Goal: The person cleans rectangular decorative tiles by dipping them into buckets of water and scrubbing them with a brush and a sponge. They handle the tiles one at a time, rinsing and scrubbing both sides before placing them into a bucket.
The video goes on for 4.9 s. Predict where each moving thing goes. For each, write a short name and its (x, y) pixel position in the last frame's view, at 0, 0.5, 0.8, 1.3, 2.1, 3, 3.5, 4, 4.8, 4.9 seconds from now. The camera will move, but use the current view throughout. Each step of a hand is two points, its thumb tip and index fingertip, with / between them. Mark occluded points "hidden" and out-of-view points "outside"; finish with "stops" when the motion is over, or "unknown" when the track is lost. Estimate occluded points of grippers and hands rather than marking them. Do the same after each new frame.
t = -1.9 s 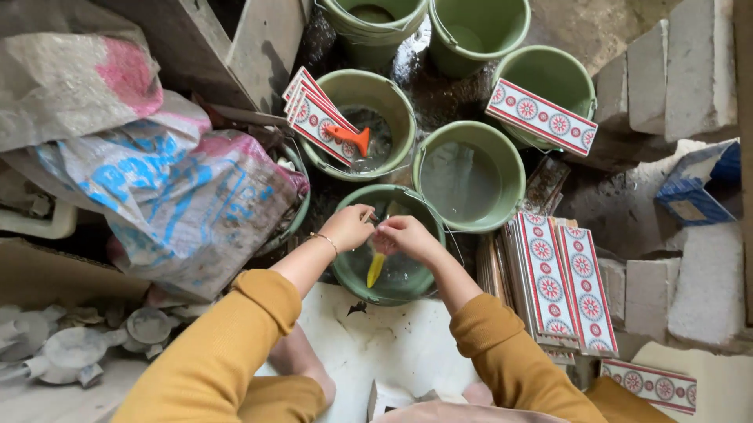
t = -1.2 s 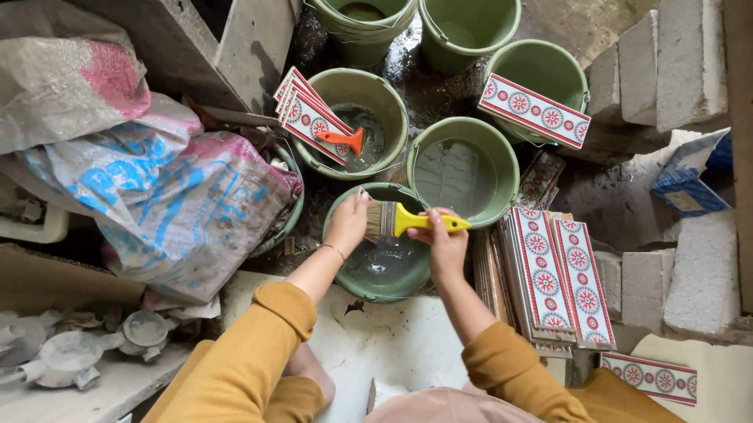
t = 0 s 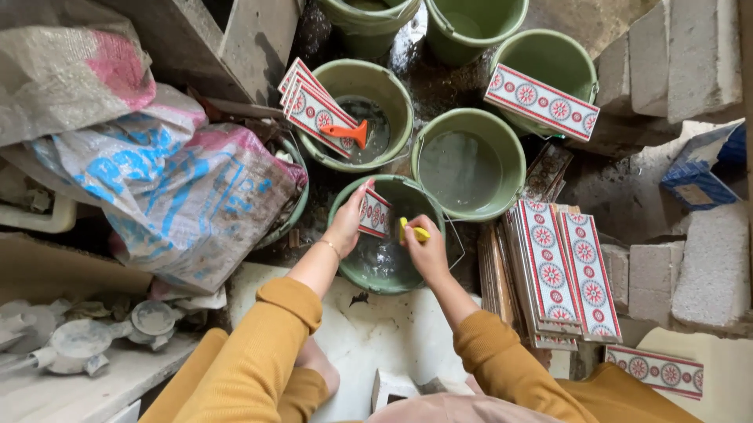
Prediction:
yellow-handled paintbrush: (411, 231) (432, 213) (411, 233) (453, 210) (421, 230) (416, 213) (404, 229) (417, 212) (420, 226) (422, 218)
red and white patterned tile: (373, 214) (382, 225) (380, 227) (390, 217) (371, 227) (371, 232) (363, 228) (370, 225) (359, 211) (362, 211)
left hand: (367, 185)/(378, 179) (385, 192)/(389, 191) (388, 211)/(377, 206) (381, 217)/(387, 216) (366, 210)/(339, 168) (367, 187)/(377, 183) (368, 215)/(363, 203) (372, 195)/(367, 196) (360, 189)/(361, 186) (367, 190)/(369, 187)
right hand: (406, 227)/(406, 227) (455, 197)/(448, 202) (403, 238)/(405, 232) (489, 190)/(476, 197) (432, 219)/(426, 222) (450, 200)/(442, 203) (397, 226)/(400, 224) (446, 190)/(438, 197) (419, 218)/(417, 216) (436, 207)/(429, 208)

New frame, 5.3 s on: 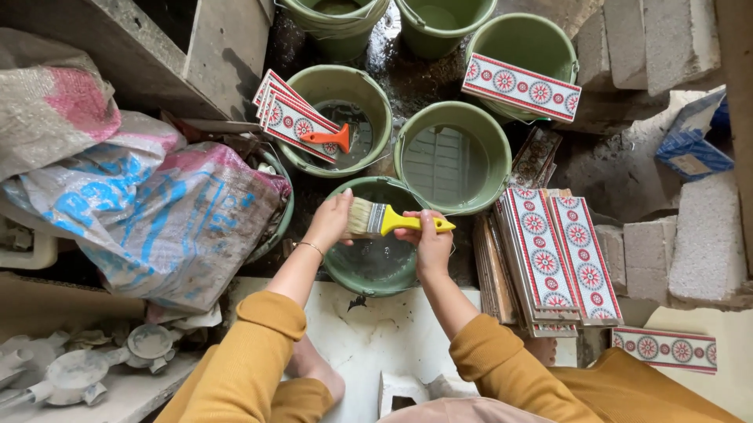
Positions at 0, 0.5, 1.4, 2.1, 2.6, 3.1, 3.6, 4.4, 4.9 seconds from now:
yellow-handled paintbrush: (395, 220) (387, 233) (408, 217) (408, 221) (404, 215) (384, 233) (377, 234) (399, 215) (383, 250)
red and white patterned tile: (348, 226) (355, 221) (357, 221) (351, 217) (356, 236) (351, 233) (350, 234) (367, 208) (362, 224)
left hand: (352, 189)/(355, 200) (354, 214)/(351, 200) (343, 224)/(355, 215) (326, 218)/(342, 208) (347, 263)/(360, 261) (331, 269)/(347, 262) (334, 267)/(347, 261) (366, 199)/(360, 197) (360, 198)/(369, 198)
right hand: (428, 211)/(419, 214) (385, 241)/(386, 234) (416, 203)/(415, 205) (402, 222)/(402, 218) (423, 196)/(419, 200) (387, 230)/(382, 229) (380, 233)/(372, 231) (414, 210)/(407, 211) (384, 273)/(375, 254)

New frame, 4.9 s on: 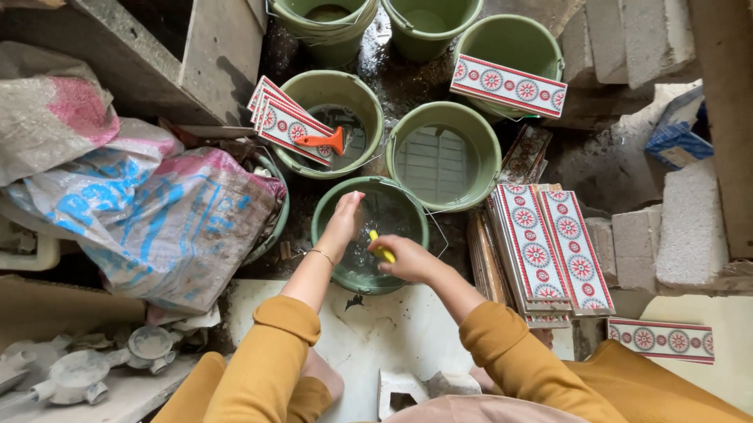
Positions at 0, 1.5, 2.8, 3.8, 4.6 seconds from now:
red and white patterned tile: (358, 220) (363, 200) (362, 204) (379, 210) (493, 115)
left hand: (354, 195)/(364, 195) (356, 208)/(358, 202) (356, 200)/(359, 177) (385, 223)/(375, 220) (435, 176)/(426, 144)
right hand: (379, 267)/(371, 249) (382, 226)/(390, 206) (373, 198)/(365, 185) (391, 207)/(386, 201) (536, 113)/(540, 110)

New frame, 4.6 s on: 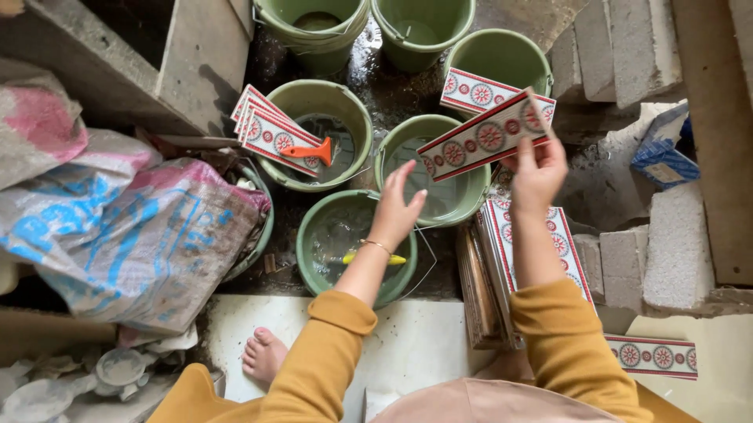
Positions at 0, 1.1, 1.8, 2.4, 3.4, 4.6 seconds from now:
red and white patterned tile: (484, 136) (451, 153) (476, 147) (418, 152) (415, 158) (417, 149)
dark gray scrubbing sponge: hidden (426, 171) (415, 156) hidden (423, 175) hidden
left hand: (425, 196)/(415, 163) (431, 179)/(413, 185) (426, 167)/(410, 141) (404, 139)/(397, 132) (409, 152)/(406, 141) (363, 134)/(369, 129)
right hand: (526, 136)/(530, 133) (448, 166)/(442, 170) (489, 160)/(492, 159) (422, 182)/(411, 187) (430, 164)/(433, 150) (499, 138)/(482, 151)

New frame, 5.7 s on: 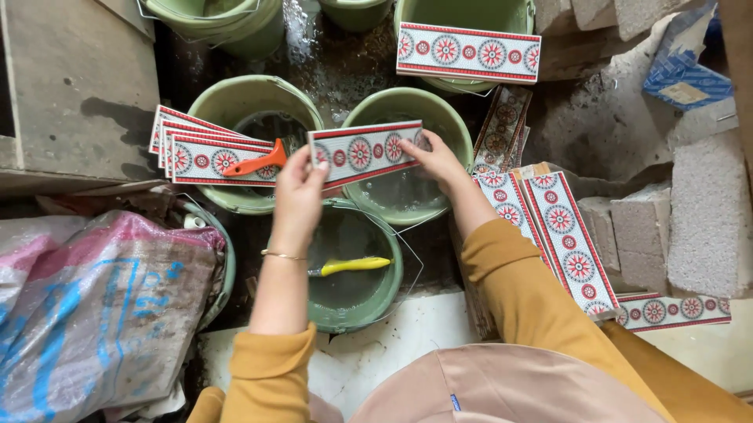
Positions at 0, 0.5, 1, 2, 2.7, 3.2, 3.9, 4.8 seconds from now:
red and white patterned tile: (365, 153) (364, 149) (384, 154) (442, 93) (467, 47) stops
red and white patterned tile: (224, 162) (224, 162) (224, 162) (224, 162) (224, 162) (224, 162) (218, 161) (251, 271)
left hand: (322, 162)/(316, 141) (296, 175)/(290, 149) (303, 180)/(298, 158) (378, 107)/(368, 78) (410, 64)/(385, 31) (381, 132)/(386, 90) (210, 171)/(172, 136) (186, 283)/(192, 252)
right hand: (395, 136)/(421, 131) (425, 132)/(424, 122) (452, 140)/(456, 130) (512, 99)/(522, 79) (531, 55)/(540, 36) (506, 80)/(522, 46) (350, 228)/(340, 210) (340, 268)/(335, 257)

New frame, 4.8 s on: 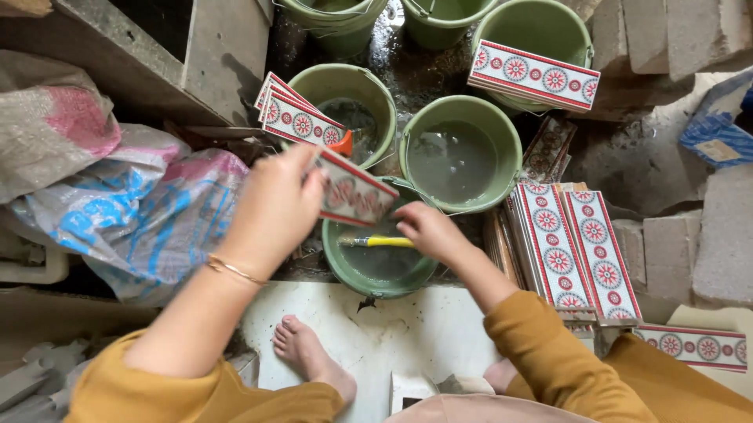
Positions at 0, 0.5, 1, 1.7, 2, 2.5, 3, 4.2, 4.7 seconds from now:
yellow-handled paintbrush: (379, 241) (415, 242) (423, 233) (447, 201) stops
red and white patterned tile: (351, 192) (366, 224) (350, 233) (349, 226) (341, 224) (350, 219) (351, 217) (358, 225) (333, 195)
dark gray scrubbing sponge: hidden hidden hidden (383, 232) (363, 214) (394, 218) (401, 220) hidden hidden
left hand: (320, 174)/(325, 155) (333, 205)/(329, 197) (343, 224)/(343, 218) (339, 210)/(338, 211) (339, 209)/(338, 207) (330, 203)/(333, 205) (331, 198)/(337, 204) (312, 171)/(319, 164) (334, 208)/(328, 196)
right hand: (400, 227)/(396, 218) (424, 241)/(424, 242) (412, 225)/(413, 226) (373, 240)/(373, 239) (366, 224)/(361, 199) (367, 238)/(370, 206) (374, 233)/(382, 204) (389, 232)/(399, 231) (381, 270)/(390, 249)

